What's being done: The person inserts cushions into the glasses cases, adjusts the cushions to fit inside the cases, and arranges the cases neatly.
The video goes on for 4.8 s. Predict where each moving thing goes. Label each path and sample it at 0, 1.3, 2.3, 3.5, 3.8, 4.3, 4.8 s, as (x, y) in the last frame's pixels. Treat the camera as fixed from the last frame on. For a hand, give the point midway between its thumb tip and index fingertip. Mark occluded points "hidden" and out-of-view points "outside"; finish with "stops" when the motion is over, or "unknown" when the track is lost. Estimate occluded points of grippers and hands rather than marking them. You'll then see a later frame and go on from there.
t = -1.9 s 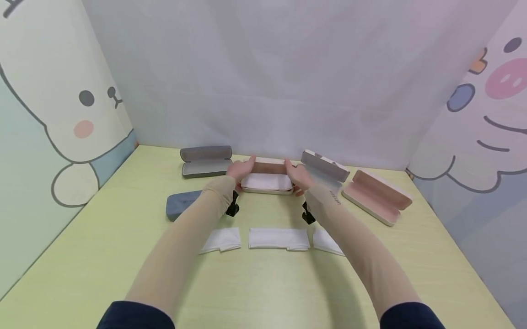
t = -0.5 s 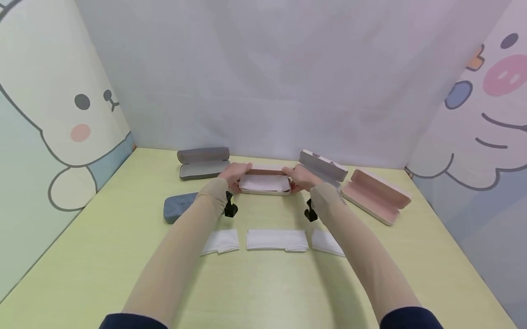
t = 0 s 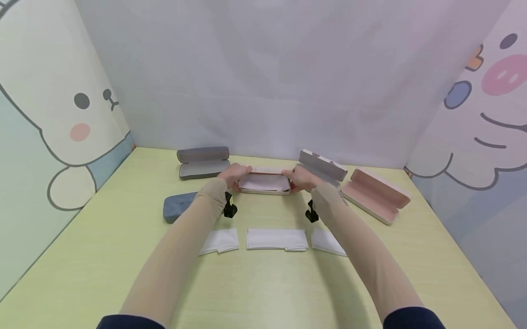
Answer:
left hand: (248, 169) (245, 176) (245, 179) (244, 186) (245, 186) (245, 189) (247, 194)
right hand: (283, 177) (283, 182) (284, 183) (284, 188) (284, 187) (287, 195) (290, 200)

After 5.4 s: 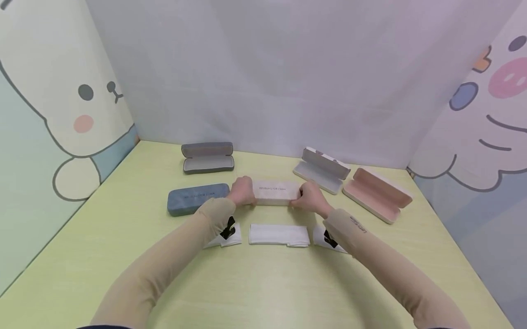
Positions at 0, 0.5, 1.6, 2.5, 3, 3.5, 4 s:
pale pink glasses case with lettering: (275, 192) (275, 197) (275, 202) (274, 205) stops
left hand: (251, 199) (251, 204) (250, 208) (249, 212) (249, 211) (233, 174) (211, 151)
right hand: (296, 205) (297, 209) (297, 215) (297, 220) (298, 213) (277, 168) (255, 160)

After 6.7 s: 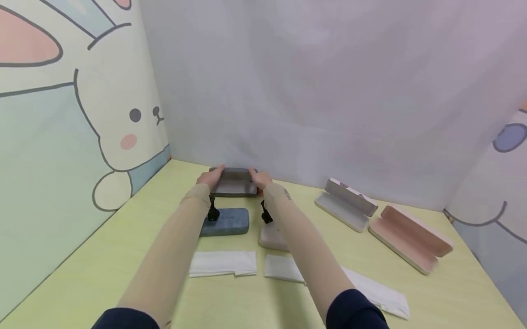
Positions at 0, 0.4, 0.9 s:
dark gray glasses case: (234, 182) (241, 185) (258, 186)
left hand: (214, 170) (223, 171) (243, 173)
right hand: (254, 171) (260, 175) (278, 177)

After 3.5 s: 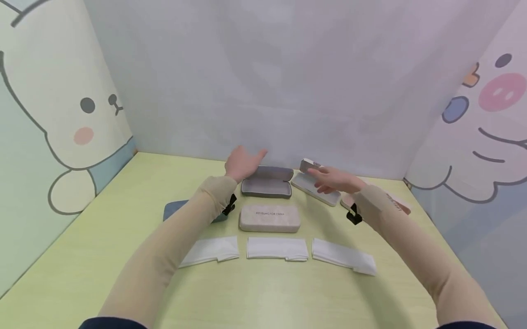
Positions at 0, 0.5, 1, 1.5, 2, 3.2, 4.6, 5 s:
white folded cloth cushion: (343, 257) (343, 257) (343, 257) (343, 257) (343, 257) (346, 255) (338, 227) (320, 206)
left hand: (254, 149) (290, 162) (316, 191) (326, 224) (326, 245) (323, 249) (314, 222) (298, 202)
right hand: (313, 170) (340, 184) (361, 208) (376, 240) (374, 255) (371, 266) (366, 233) (349, 210)

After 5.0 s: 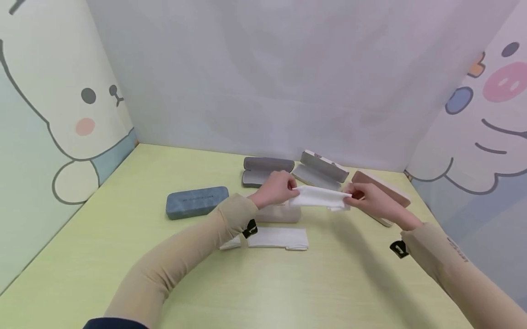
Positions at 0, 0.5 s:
white folded cloth cushion: (319, 197) (296, 177)
left hand: (298, 194) (276, 174)
right hand: (349, 202) (325, 179)

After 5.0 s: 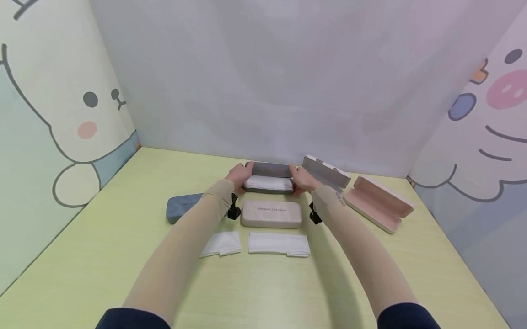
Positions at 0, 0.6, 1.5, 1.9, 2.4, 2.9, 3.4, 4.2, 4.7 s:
left hand: (247, 165) (248, 168) (247, 175) (249, 176) (249, 178) (247, 176) (245, 175) (247, 183) (247, 183)
right hand: (292, 170) (291, 173) (291, 179) (290, 181) (291, 183) (290, 184) (291, 187) stops

